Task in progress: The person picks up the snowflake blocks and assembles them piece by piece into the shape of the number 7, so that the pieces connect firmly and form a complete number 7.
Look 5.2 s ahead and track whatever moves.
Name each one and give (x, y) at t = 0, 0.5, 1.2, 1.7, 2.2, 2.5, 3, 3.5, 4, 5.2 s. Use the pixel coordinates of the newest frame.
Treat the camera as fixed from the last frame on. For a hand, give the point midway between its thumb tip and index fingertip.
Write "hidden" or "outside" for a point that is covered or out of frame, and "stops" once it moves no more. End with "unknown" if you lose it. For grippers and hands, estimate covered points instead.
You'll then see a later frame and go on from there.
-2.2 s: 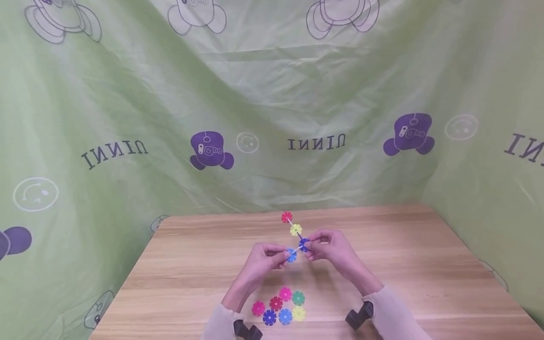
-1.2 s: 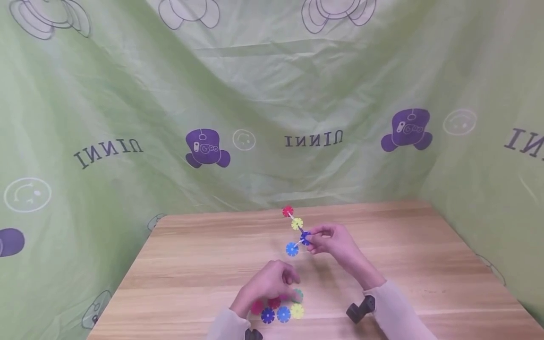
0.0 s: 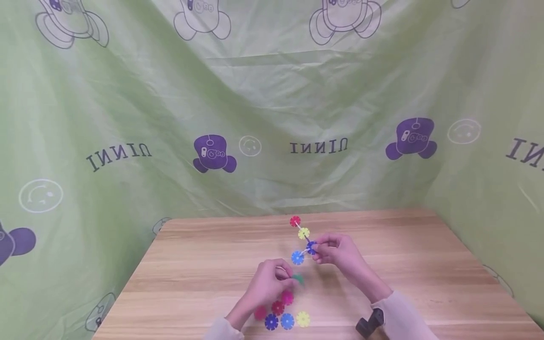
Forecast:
multicolored snowflake block chain: (311, 247) (310, 249) (309, 250) (309, 251) (310, 252) (310, 249) (308, 240) (314, 240) (315, 236) (316, 234)
green snowflake block: (298, 280) (289, 266) (290, 265) (291, 267) (293, 267) (293, 265) (292, 258) (296, 259) (298, 256) (301, 256)
pink snowflake block: (287, 298) (287, 298) (287, 298) (287, 298) (287, 298) (287, 298) (287, 298) (287, 298) (287, 298) (295, 276)
left hand: (295, 283) (286, 272) (289, 272) (291, 273) (293, 273) (294, 271) (293, 264) (294, 268) (290, 301) (295, 276)
right hand: (315, 248) (314, 250) (313, 250) (311, 252) (312, 252) (313, 250) (306, 256) (303, 258) (306, 254) (308, 253)

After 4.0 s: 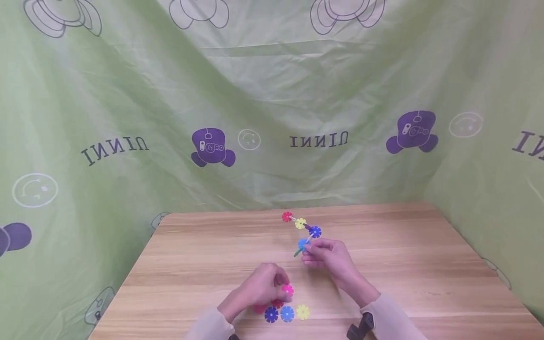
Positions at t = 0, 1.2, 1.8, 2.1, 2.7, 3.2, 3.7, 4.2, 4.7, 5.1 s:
pink snowflake block: (287, 291) (295, 271) (293, 264) (294, 264) (297, 263) (299, 260) stops
left hand: (290, 296) (295, 271) (292, 263) (294, 263) (296, 260) (298, 257) (300, 257) (298, 257) (291, 270) (282, 286)

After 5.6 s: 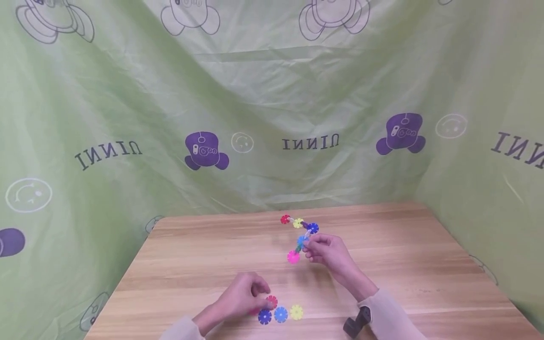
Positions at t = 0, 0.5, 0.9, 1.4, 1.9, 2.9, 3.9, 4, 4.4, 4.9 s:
red snowflake block: (271, 302) (271, 302) (271, 300) (271, 299) (278, 291) (288, 264) (293, 260) (293, 258) (291, 254) (292, 253)
left hand: (272, 304) (272, 305) (272, 307) (270, 306) (279, 300) (288, 271) (295, 267) (294, 265) (290, 261) (291, 259)

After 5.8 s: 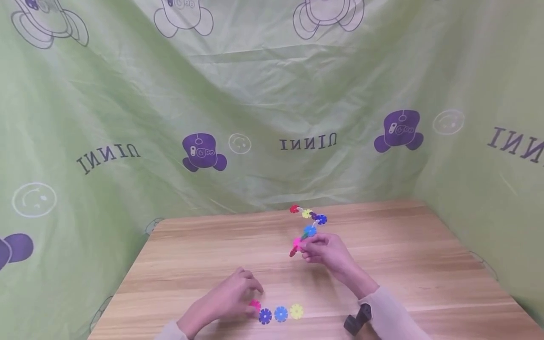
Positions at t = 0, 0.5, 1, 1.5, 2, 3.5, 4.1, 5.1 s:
multicolored snowflake block chain: (321, 219) (322, 221) (321, 222) (322, 221) (321, 220) (317, 220) (312, 214) (307, 212)
pink snowflake block: (255, 306) (254, 307) (253, 302) (276, 275) (286, 265) (291, 266) (290, 260) (292, 255)
left hand: (261, 310) (257, 313) (256, 307) (275, 274) (285, 264) (291, 264) (290, 258) (276, 281)
right hand: (302, 247) (303, 250) (302, 250) (303, 249) (302, 249) (303, 252) (299, 249) (296, 257)

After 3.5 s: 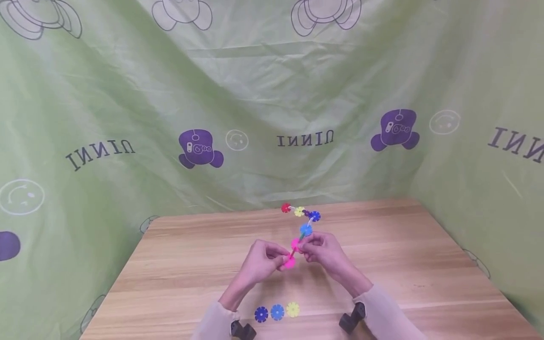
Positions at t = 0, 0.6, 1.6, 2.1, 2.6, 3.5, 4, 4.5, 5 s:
multicolored snowflake block chain: (314, 216) (310, 211) (305, 208) (308, 208) stops
pink snowflake block: (296, 245) (294, 240) (295, 234) (297, 234) stops
red snowflake block: (292, 253) (291, 249) (293, 242) stops
pink snowflake block: (289, 262) (287, 256) (290, 251) stops
dark blue snowflake block: (261, 314) (261, 314) (261, 314) (261, 314) (260, 313) (265, 317) (264, 312) (263, 307) (278, 275)
left hand: (288, 260) (288, 254) (274, 277) (260, 314) (259, 319) (264, 318) (267, 319) (265, 314) (277, 280)

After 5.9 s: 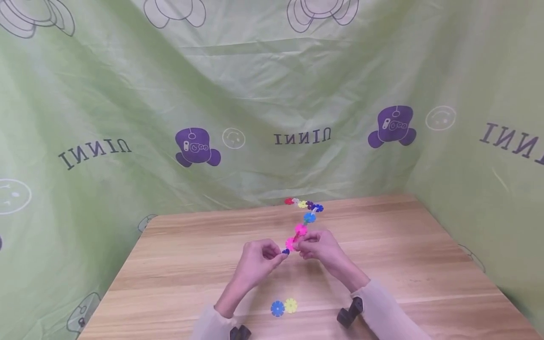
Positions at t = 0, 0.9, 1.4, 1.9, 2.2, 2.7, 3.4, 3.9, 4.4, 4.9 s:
multicolored snowflake block chain: (318, 208) (324, 210) (326, 208) (330, 205) (332, 207) (331, 209) stops
green snowflake block: (305, 224) (310, 224) (311, 223) stops
pink snowflake block: (301, 230) (305, 230) (306, 230) stops
red snowflake block: (296, 238) (300, 236) (300, 235) stops
dark blue snowflake block: (286, 252) (289, 246) (290, 245) (292, 242) (293, 240) (293, 242) (291, 244) (293, 242) (290, 244) (289, 245)
left hand: (284, 258) (290, 252) (291, 250) (293, 248) (295, 245) (295, 248) (294, 249) (284, 289) (278, 315) (277, 316)

